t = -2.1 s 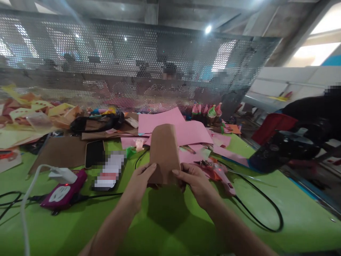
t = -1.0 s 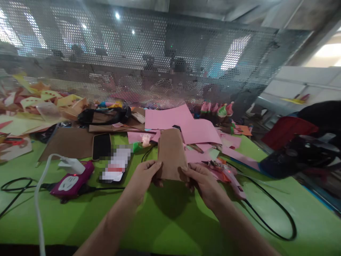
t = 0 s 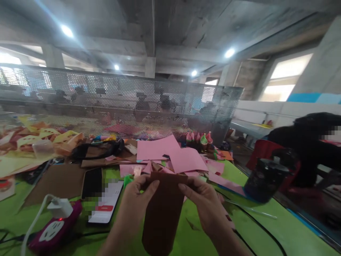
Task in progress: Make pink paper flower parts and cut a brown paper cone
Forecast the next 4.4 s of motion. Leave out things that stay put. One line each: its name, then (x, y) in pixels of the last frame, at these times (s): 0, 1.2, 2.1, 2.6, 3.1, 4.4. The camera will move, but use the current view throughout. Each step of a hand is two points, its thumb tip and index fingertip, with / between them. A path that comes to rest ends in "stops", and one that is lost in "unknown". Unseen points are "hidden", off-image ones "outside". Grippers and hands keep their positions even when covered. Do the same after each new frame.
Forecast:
brown paper piece with rounded end: (163, 211) (174, 220) (176, 226) (160, 198) (169, 194) (175, 243)
left hand: (160, 180)/(161, 179) (163, 187)/(162, 183) (161, 188)/(159, 193) (146, 182)/(142, 170) unknown
right hand: (179, 183)/(177, 181) (180, 183)/(182, 190) (175, 196)/(176, 201) (183, 225)/(177, 191) (190, 191)/(188, 189) (193, 229)/(201, 239)

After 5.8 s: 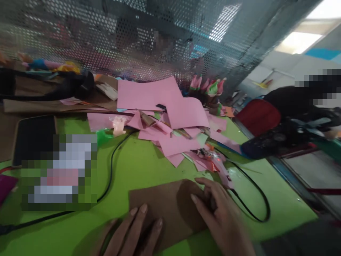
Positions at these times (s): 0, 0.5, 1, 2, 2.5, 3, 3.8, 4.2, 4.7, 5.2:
brown paper piece with rounded end: (168, 212) (166, 212) (170, 213) (172, 212) (177, 213) (192, 224) (184, 189) (170, 198) (169, 200) (178, 213)
right hand: (197, 195)/(197, 182) (198, 193)/(194, 180) outside outside/(189, 236) (200, 251)/(191, 235) (230, 235)/(225, 233) (189, 160)/(184, 155) (182, 160)/(174, 154) (180, 156)/(182, 164) (179, 163)/(190, 171)

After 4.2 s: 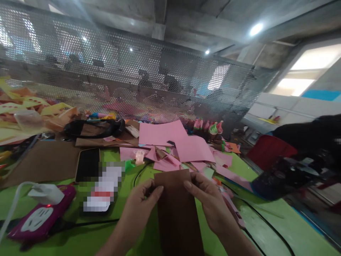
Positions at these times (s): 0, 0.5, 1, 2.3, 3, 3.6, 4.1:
brown paper piece with rounded end: (178, 212) (177, 215) (184, 224) (174, 221) (175, 221) (164, 193) (195, 222)
left hand: (166, 186)/(169, 188) (165, 188)/(165, 194) (169, 186)/(170, 177) (159, 171)/(159, 172) (159, 168)/(159, 170) (143, 159)/(144, 160) (152, 197)/(154, 178)
right hand: (184, 182)/(180, 180) (183, 181)/(186, 188) (183, 186)/(192, 194) (193, 222)/(206, 238) (207, 230)/(214, 245) (218, 215)/(213, 208) (212, 201)/(206, 207)

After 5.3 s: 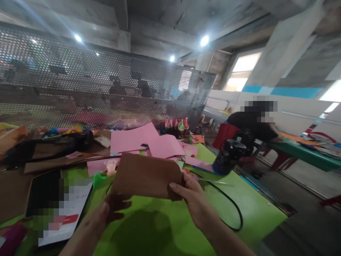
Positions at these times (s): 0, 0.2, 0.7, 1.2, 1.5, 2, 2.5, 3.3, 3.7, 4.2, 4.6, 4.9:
brown paper piece with rounded end: (148, 176) (135, 182) (91, 167) (90, 178) (77, 177) (85, 177) (93, 176) (97, 173) (97, 173) (96, 174) (100, 173) (100, 174)
curled pink paper sheet: (165, 146) (165, 146) (163, 147) (163, 138) (171, 138) (149, 133) (140, 138) stops
scissors with red and yellow handles: hidden hidden hidden hidden hidden hidden hidden (175, 145) (155, 166) (155, 180) (158, 182) (155, 184)
left hand: (115, 195)/(125, 186) (142, 205)/(144, 196) (116, 181)/(115, 173) (110, 197)/(111, 182) (100, 194)/(104, 179) unknown
right hand: (169, 185)/(168, 175) (158, 195)/(156, 179) (176, 154)/(170, 146) (180, 139)/(176, 134) (188, 138)/(184, 136) (164, 137)/(159, 129) (177, 154)/(170, 143) (175, 155)/(170, 154) (157, 178)/(149, 171) (154, 178)/(147, 173) (159, 195)/(150, 184) (155, 191)/(145, 183)

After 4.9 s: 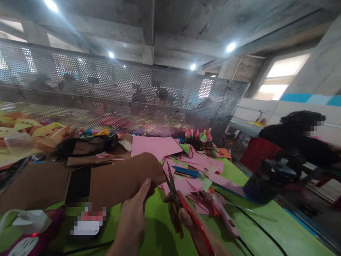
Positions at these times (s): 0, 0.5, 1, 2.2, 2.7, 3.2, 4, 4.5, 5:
brown paper piece with rounded end: (125, 180) (126, 180) (126, 181) (127, 183) (127, 183) (126, 183) (130, 184) (133, 183) (134, 183)
left hand: (149, 179)/(147, 178) (150, 180)/(147, 178) (149, 180)/(147, 179) (150, 180)/(145, 180) (149, 180)/(145, 181) (148, 180)/(144, 181) (151, 182)/(145, 181) (152, 185)/(146, 181) (153, 186)/(146, 182)
right hand: (179, 210)/(167, 197) (176, 212)/(165, 200) (177, 213)/(166, 197) (173, 211)/(168, 207) (173, 209)/(168, 207) (171, 208)/(168, 208) (173, 207)/(170, 208) (177, 208)/(172, 203) (176, 207)/(173, 207)

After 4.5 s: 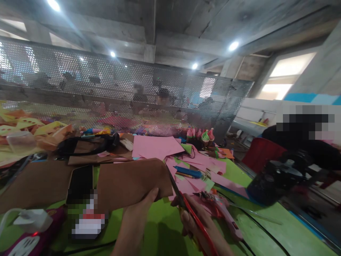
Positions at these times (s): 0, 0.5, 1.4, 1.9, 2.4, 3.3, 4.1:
brown paper piece with rounded end: (134, 183) (135, 183) (135, 181) (136, 180) (136, 177) (141, 179) (142, 179)
scissors with red and yellow handles: (183, 200) (184, 200) (185, 199) (185, 199) (185, 200) (187, 203) (188, 205)
left hand: (154, 186)/(148, 181) (155, 187)/(148, 182) (155, 187)/(152, 182) (157, 190)/(156, 186) (150, 184)/(149, 182) (154, 188)/(150, 191) (154, 186)/(150, 191)
right hand: (180, 210)/(174, 204) (178, 209)/(175, 208) (182, 214)/(176, 204) (181, 214)/(179, 211) (181, 215)/(178, 211) (185, 221)/(180, 214) (188, 224)/(181, 212)

